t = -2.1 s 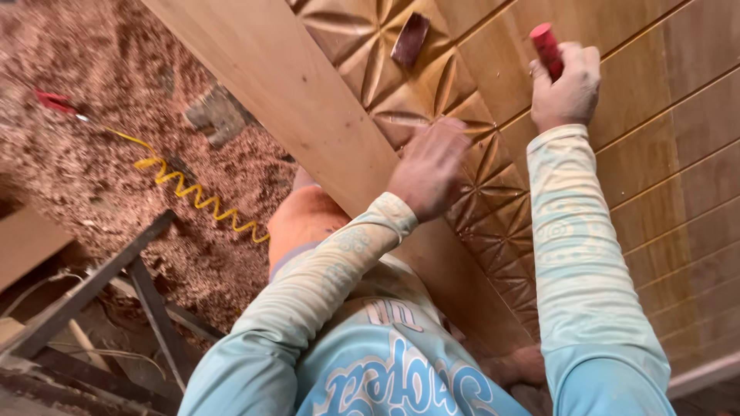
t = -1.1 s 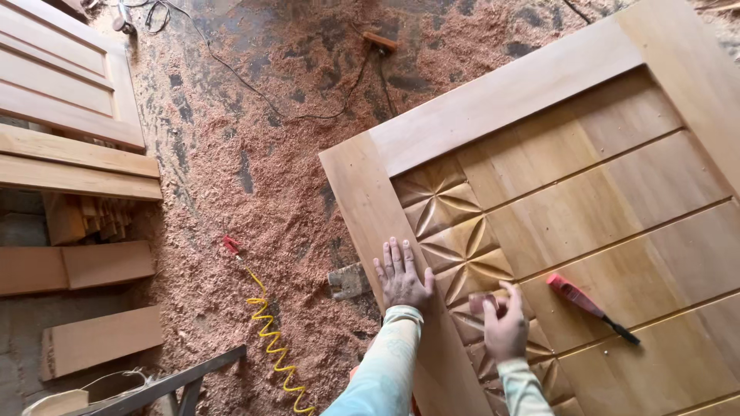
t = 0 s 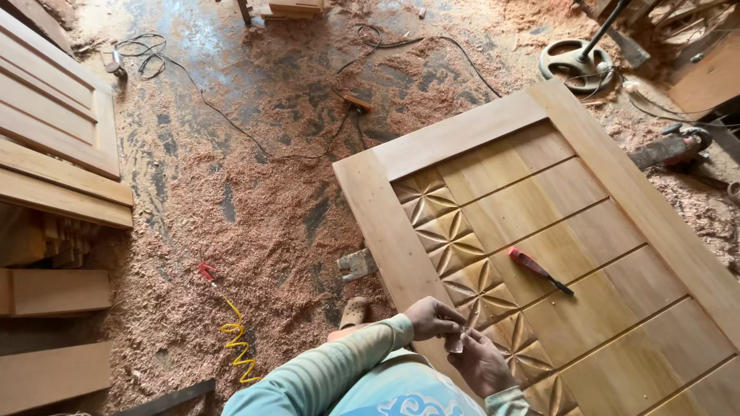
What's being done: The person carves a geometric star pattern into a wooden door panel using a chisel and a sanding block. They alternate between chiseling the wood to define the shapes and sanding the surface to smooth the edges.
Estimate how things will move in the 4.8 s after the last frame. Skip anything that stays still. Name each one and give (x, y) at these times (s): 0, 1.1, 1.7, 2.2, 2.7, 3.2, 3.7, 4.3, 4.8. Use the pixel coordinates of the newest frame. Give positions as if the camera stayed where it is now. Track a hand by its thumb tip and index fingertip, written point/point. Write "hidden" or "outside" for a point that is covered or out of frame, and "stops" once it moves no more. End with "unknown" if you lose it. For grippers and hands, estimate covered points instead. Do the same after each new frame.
small folded piece of dark red sandpaper: (456, 341) (427, 327) (417, 343) (419, 316) (416, 297) (437, 311) (467, 334) (470, 350) (472, 344)
left hand: (458, 328)/(463, 322) (425, 313)/(423, 306) (411, 327)/(411, 320) (407, 297)/(409, 295) (410, 278)/(410, 279) (433, 298)/(435, 296) (465, 326)/(471, 324) (475, 331)/(479, 321) (472, 353)/(472, 342)
right hand: (467, 333)/(456, 329) (441, 320)/(432, 317) (433, 334)/(428, 323) (416, 314)/(419, 312) (415, 295)/(419, 297) (433, 309)/(436, 307) (465, 339)/(473, 333) (487, 352)/(482, 348) (483, 351)/(480, 348)

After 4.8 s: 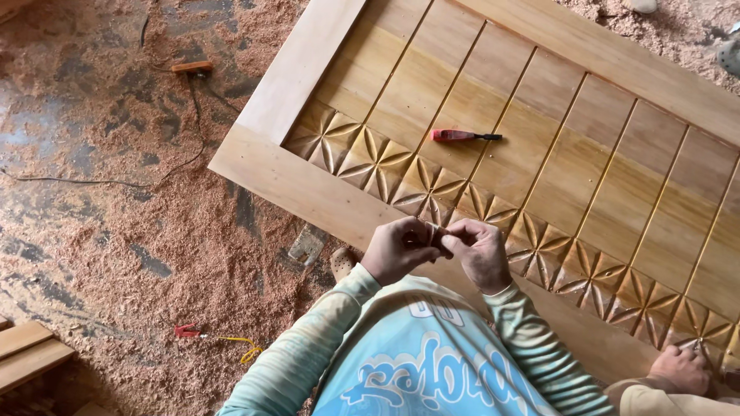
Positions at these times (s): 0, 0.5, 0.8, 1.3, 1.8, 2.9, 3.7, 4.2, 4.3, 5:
small folded piece of dark red sandpaper: (435, 237) (424, 229) (429, 240) (428, 240) (433, 246) (422, 237) (429, 251) (431, 272) (435, 274) (425, 241)
left hand: (436, 251)/(430, 241) (417, 245)/(413, 239) (417, 246)/(411, 239) (424, 239)/(416, 233) (425, 243)/(424, 244) (414, 230)/(416, 235) (422, 254)/(422, 248) (424, 277)/(425, 274) (427, 279)/(428, 276) (422, 245)/(426, 246)
right hand: (445, 238)/(441, 238) (433, 232)/(440, 218) (446, 235)/(446, 226) (442, 240)/(441, 233) (434, 242)/(428, 233) (432, 245)/(426, 246) (433, 257)/(429, 249) (433, 275)/(431, 272) (435, 277)/(435, 275) (424, 239)/(428, 243)

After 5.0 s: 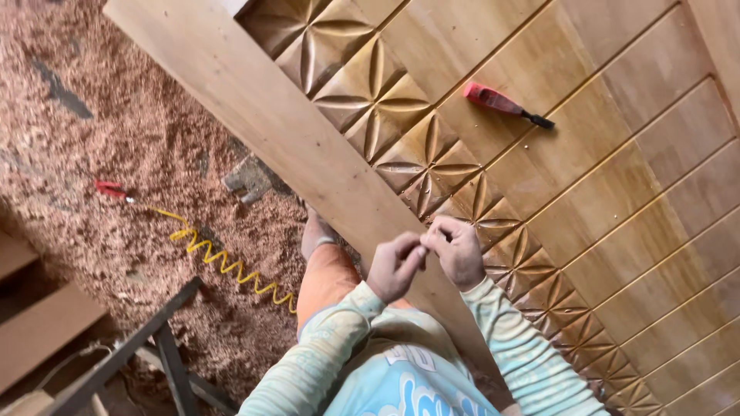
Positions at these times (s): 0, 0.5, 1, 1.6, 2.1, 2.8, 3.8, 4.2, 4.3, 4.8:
small folded piece of dark red sandpaper: (425, 239) (417, 163) (413, 149) (413, 143) (407, 143) (416, 150) (412, 148) (407, 148) (415, 146) (394, 111)
left hand: (421, 246)/(424, 246) (339, 142)/(322, 118) (335, 124)/(312, 99) (335, 123)/(311, 95) (340, 123)/(316, 96) (339, 122)/(316, 96) (340, 121)/(317, 95) stops
right hand: (425, 236)/(428, 243) (422, 165)/(421, 157) (414, 150)/(410, 140) (414, 142)/(415, 138) (414, 146)/(413, 143) (414, 148)/(413, 145) (414, 149)/(411, 146) (416, 148)/(413, 147) (415, 146)/(412, 145) (404, 123)/(401, 120)

